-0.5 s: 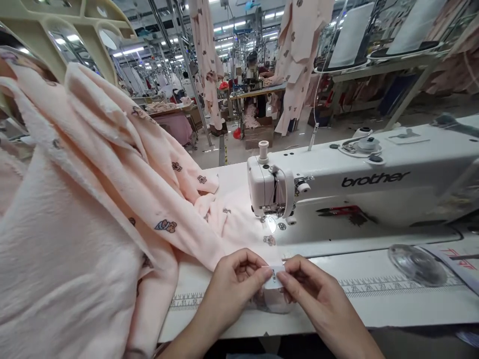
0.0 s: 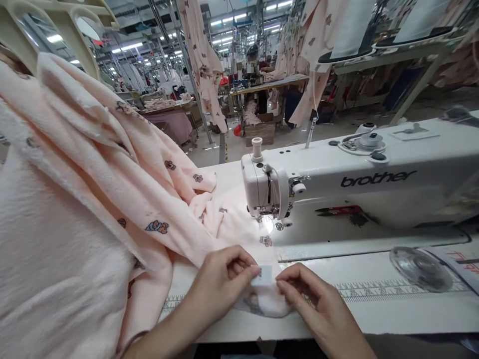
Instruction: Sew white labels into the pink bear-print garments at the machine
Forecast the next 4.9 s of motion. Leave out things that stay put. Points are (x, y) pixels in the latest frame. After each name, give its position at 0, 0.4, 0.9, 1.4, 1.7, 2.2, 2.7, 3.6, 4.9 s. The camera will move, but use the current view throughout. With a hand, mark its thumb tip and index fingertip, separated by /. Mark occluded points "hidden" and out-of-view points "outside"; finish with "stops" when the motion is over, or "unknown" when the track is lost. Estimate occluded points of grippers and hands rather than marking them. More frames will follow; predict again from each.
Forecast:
pink bear-print garment: (116, 214) (118, 216) (130, 214) (135, 214) (135, 214) (135, 214) (135, 212) (135, 208) (139, 205)
small white label: (263, 275) (255, 229) (262, 243) (262, 242) (263, 243) (262, 242) (263, 243) (261, 230) (259, 222)
left hand: (262, 263)/(255, 270) (255, 232)/(255, 236) (259, 239)/(257, 243) (258, 239)/(257, 243) (257, 239)/(257, 243) (257, 238)/(257, 243) (259, 259)/(265, 245) (255, 258)/(263, 238) (252, 240)/(257, 225)
right hand: (282, 277)/(282, 285) (275, 276)/(268, 262) (274, 256)/(271, 251) (274, 256)/(269, 245) (275, 257)/(268, 246) (275, 257)/(268, 246) (275, 258)/(267, 247) (273, 248)/(262, 238) (276, 242)/(265, 230)

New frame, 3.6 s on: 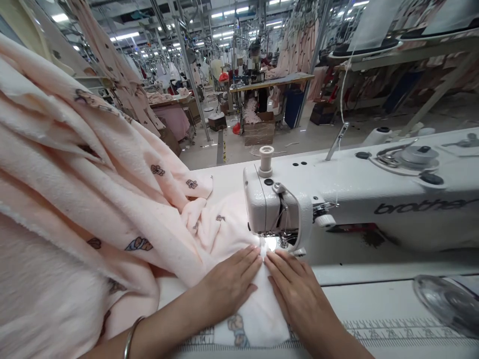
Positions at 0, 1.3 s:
small white label: (263, 251) (262, 240)
left hand: (258, 286)/(267, 261) (253, 263)/(259, 243)
right hand: (279, 275)/(265, 261) (282, 267)/(268, 250)

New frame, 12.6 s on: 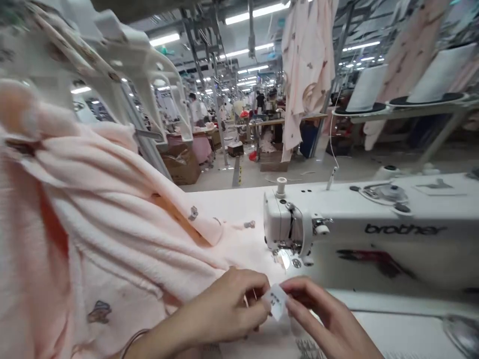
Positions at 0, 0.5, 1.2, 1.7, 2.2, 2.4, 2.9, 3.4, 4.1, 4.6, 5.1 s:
pink bear-print garment: (120, 249) (120, 249) (158, 242) (169, 247) (171, 248) (172, 247) (171, 248) (171, 247) (172, 244) (171, 246) (172, 241)
small white label: (275, 300) (272, 297) (271, 273) (281, 272) (279, 274) (280, 274) (280, 274) (280, 274) (281, 275) (281, 276) (276, 263)
left hand: (269, 307)/(259, 315) (275, 292)/(264, 295) (266, 268)/(264, 271) (277, 269)/(272, 273) (276, 272)/(272, 277) (275, 272)/(272, 276) (275, 272)/(272, 277) (273, 272)/(272, 269) (275, 311)/(284, 281) (273, 313)/(281, 283) (268, 300)/(277, 270)
right hand: (286, 301)/(285, 308) (280, 292)/(282, 306) (296, 317)/(289, 296) (290, 295)/(293, 299) (290, 301)/(287, 282) (291, 299)/(287, 281) (292, 298)/(287, 281) (291, 299)/(286, 282) (290, 300)/(286, 282) (296, 300)/(287, 279) (287, 284)/(281, 268)

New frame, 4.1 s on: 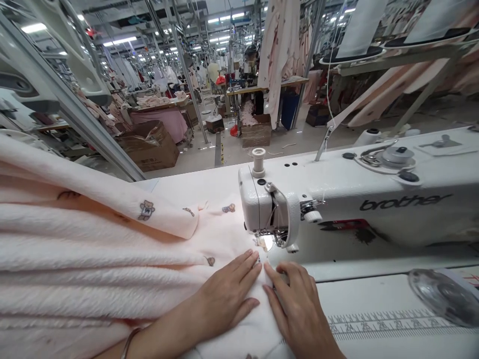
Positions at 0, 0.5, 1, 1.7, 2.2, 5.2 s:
pink bear-print garment: (118, 254) (117, 258) (120, 250) (124, 246) (121, 246) hidden
small white label: (261, 260) (261, 261) (257, 248) (256, 241) (256, 237) hidden
left hand: (255, 300)/(264, 267) (254, 302)/(262, 268) (248, 288)/(257, 256) (248, 279)/(256, 252) (249, 269)/(254, 244) unknown
right hand: (271, 286)/(267, 267) (277, 284)/(268, 264) (268, 269)/(261, 252) (267, 267)/(261, 249) (267, 266)/(261, 246) unknown

